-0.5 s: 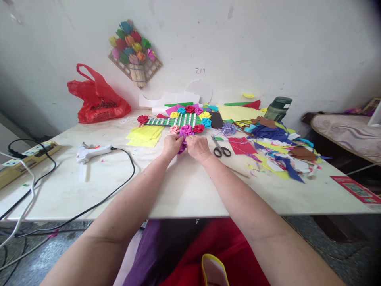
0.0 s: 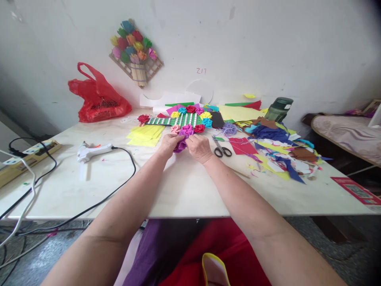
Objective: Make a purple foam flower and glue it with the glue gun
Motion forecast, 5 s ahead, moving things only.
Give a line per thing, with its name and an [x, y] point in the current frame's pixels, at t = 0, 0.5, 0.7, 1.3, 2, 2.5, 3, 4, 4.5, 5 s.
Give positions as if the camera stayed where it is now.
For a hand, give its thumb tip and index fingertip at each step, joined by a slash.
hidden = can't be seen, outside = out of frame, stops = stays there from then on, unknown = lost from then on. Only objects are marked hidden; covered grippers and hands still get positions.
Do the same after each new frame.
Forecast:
left hand: [186, 137]/[182, 140] [186, 139]/[180, 144] [185, 139]/[181, 142] [183, 137]/[181, 139] [184, 139]/[183, 135] [185, 141]/[184, 139] [184, 143]/[184, 140] [190, 145]/[189, 140] [190, 145]/[190, 139] [187, 145]/[189, 139]
right hand: [187, 141]/[187, 145] [185, 143]/[183, 144] [185, 143]/[185, 146] [194, 138]/[190, 131] [192, 136]/[192, 132] [190, 139]/[189, 133] [191, 139]/[188, 133] [189, 139]/[188, 142] [192, 139]/[190, 143] [192, 139]/[192, 143]

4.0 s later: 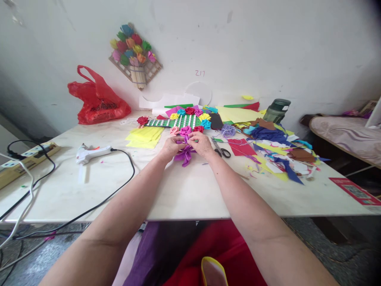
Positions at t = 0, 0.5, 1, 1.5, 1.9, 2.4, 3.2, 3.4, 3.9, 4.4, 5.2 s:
left hand: [189, 146]/[188, 141] [188, 146]/[189, 141] [186, 147]/[188, 141] [185, 147]/[187, 142] [185, 146]/[187, 140] [186, 145]/[188, 141] [186, 145]/[186, 141] [187, 142]/[184, 146] [186, 143]/[181, 146] [184, 142]/[179, 147] [183, 146]/[185, 139]

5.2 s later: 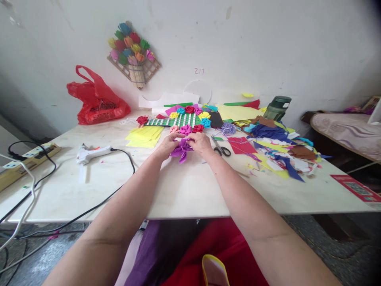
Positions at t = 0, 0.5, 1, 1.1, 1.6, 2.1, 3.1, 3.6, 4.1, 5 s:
left hand: [183, 145]/[185, 138] [183, 144]/[182, 143] [181, 147]/[186, 142] [182, 149]/[187, 142] [182, 151]/[184, 143] [181, 150]/[185, 143] [179, 148]/[179, 146] [180, 148]/[178, 148] unknown
right hand: [188, 141]/[186, 139] [187, 140]/[185, 139] [189, 140]/[187, 139] [189, 140]/[187, 139] [187, 140]/[186, 139] [186, 139]/[186, 140] [182, 143]/[181, 143] [180, 145]/[179, 146] [182, 144]/[180, 143] [186, 149]/[185, 147]

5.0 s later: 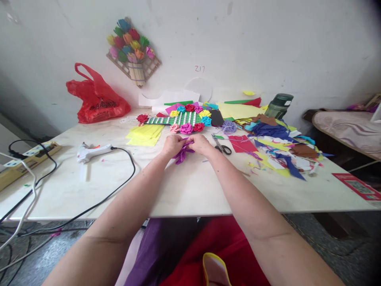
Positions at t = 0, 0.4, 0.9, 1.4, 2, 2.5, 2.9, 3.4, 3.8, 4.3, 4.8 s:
left hand: [187, 140]/[182, 146] [187, 139]/[183, 147] [182, 143]/[182, 145] [183, 141]/[182, 145] [186, 142]/[183, 145] [184, 142]/[182, 143] [185, 143]/[182, 144] [183, 142]/[180, 143] [183, 138]/[181, 138] [184, 138]/[182, 137] [183, 140]/[183, 133]
right hand: [186, 147]/[185, 145] [187, 148]/[187, 147] [186, 143]/[184, 144] [185, 144]/[185, 145] [186, 144]/[184, 145] [185, 143]/[183, 143] [186, 144]/[183, 145] [183, 142]/[181, 144] [191, 133]/[189, 131] [190, 135]/[190, 138] [191, 136]/[190, 136]

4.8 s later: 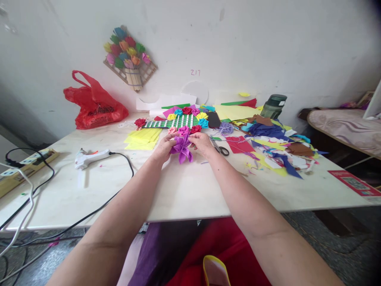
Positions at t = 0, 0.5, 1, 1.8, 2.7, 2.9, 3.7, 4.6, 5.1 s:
left hand: [180, 143]/[180, 136] [182, 147]/[182, 141] [183, 145]/[181, 141] [183, 146]/[182, 140] [184, 145]/[185, 139] [184, 145]/[185, 140] [183, 146]/[185, 143] [182, 144]/[183, 144] [181, 144]/[182, 144]

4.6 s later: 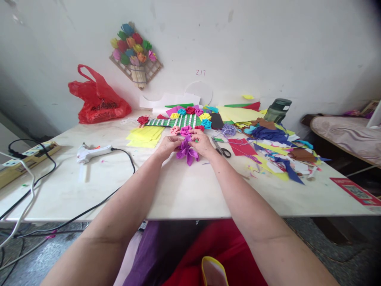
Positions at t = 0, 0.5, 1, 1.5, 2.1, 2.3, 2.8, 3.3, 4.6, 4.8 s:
left hand: [184, 144]/[186, 143] [183, 143]/[184, 144] [184, 144]/[185, 145] [184, 145]/[185, 146] [185, 146]/[186, 148] [185, 146]/[186, 147] [185, 143]/[185, 145] [184, 146]/[185, 147] [186, 141]/[185, 141] [184, 134]/[180, 144]

